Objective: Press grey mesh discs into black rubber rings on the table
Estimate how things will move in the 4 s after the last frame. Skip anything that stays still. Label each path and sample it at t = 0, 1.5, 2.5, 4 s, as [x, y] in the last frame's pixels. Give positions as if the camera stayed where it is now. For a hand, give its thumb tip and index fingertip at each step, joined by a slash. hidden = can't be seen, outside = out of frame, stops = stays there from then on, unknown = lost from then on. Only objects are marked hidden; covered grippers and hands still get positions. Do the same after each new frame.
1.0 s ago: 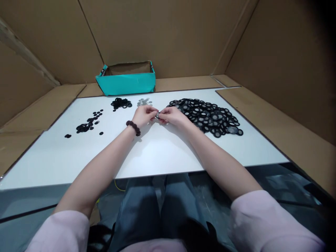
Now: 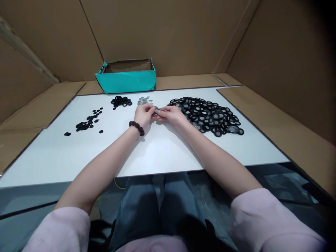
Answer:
left hand: [154, 108]/[157, 110] [158, 111]/[159, 112] [156, 110]/[157, 111] [159, 117]/[159, 109]

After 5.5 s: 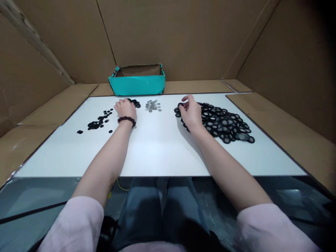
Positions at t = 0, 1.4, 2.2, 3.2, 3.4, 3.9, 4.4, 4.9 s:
grey mesh disc: hidden hidden hidden hidden hidden [151, 102] [160, 106] [162, 110]
left hand: [132, 103]/[131, 102] [163, 111]/[163, 108] [102, 111]/[104, 108] [150, 105]/[153, 108] [150, 105]/[152, 105] [148, 103]/[152, 103] [159, 109]/[162, 107] [161, 112]/[160, 110]
right hand: [182, 106]/[179, 104] [165, 111]/[168, 112] [172, 109]/[173, 108] [170, 111]/[171, 109] [170, 111]/[171, 109] [170, 111]/[172, 109] [168, 110]/[168, 111] [163, 113]/[166, 112]

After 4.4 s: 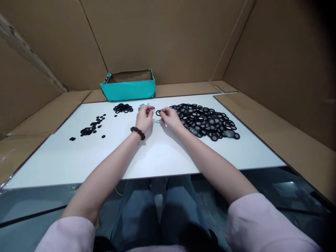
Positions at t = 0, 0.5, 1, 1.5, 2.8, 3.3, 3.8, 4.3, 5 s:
black rubber ring: [159, 113] [156, 113] [157, 114] [157, 117] stops
grey mesh disc: [152, 109] [153, 113] [155, 116] [156, 118] stops
left hand: [150, 112]/[153, 110] [152, 115]/[152, 113] [154, 118]/[155, 114] [155, 120]/[155, 120] [157, 118]/[156, 119] [155, 115]/[157, 115] [156, 119]/[158, 117] [157, 120]/[155, 120] [156, 119]/[158, 117]
right hand: [159, 112]/[159, 114] [154, 115]/[157, 115] [157, 119]/[157, 117] [157, 120]/[157, 121] [159, 119]/[160, 122] [155, 119]/[157, 119] [154, 121]/[158, 121] [156, 121]/[158, 122] [157, 120]/[159, 121]

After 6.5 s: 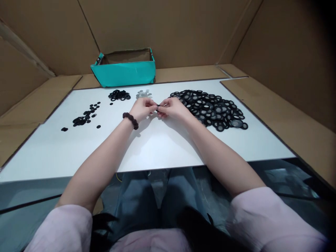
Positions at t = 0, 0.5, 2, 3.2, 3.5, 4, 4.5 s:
black rubber ring: [158, 107] [158, 104] [157, 104] [160, 106] [161, 105] [171, 97] [185, 93]
left hand: [157, 108]/[157, 107] [157, 105]/[159, 103] [154, 104]/[159, 102] [159, 110]/[161, 102] [158, 111]/[162, 103] [132, 98]/[137, 93] [117, 98]/[117, 94]
right hand: [153, 110]/[159, 108] [155, 107]/[159, 107] [154, 107]/[159, 107] [158, 108]/[160, 108] [159, 110]/[161, 109] [171, 100]/[170, 99] [185, 94]/[182, 95]

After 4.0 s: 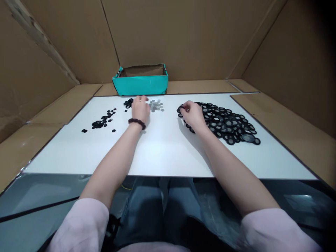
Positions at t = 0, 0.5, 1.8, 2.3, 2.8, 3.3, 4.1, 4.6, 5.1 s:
black rubber ring: [182, 108] [195, 104] hidden hidden hidden hidden hidden hidden hidden
black rubber ring: hidden hidden [173, 107] [172, 107] [173, 107] [171, 108] [167, 110] [169, 114] [168, 115]
grey mesh disc: hidden hidden hidden hidden [154, 103] [161, 105] [165, 112] [168, 115] [168, 115]
left hand: [145, 106]/[149, 102] [131, 105]/[131, 102] [168, 104]/[170, 105] [153, 106]/[152, 107] [151, 104]/[155, 105] [157, 107]/[158, 106] [165, 113]/[165, 110] [165, 116]/[166, 116] [166, 115]/[165, 118]
right hand: [181, 110]/[181, 110] [195, 105]/[192, 106] [172, 109]/[173, 111] [172, 109]/[175, 112] [173, 108]/[176, 112] [171, 109]/[172, 111] [166, 113]/[168, 114] [169, 118]/[170, 119] [169, 115]/[170, 116]

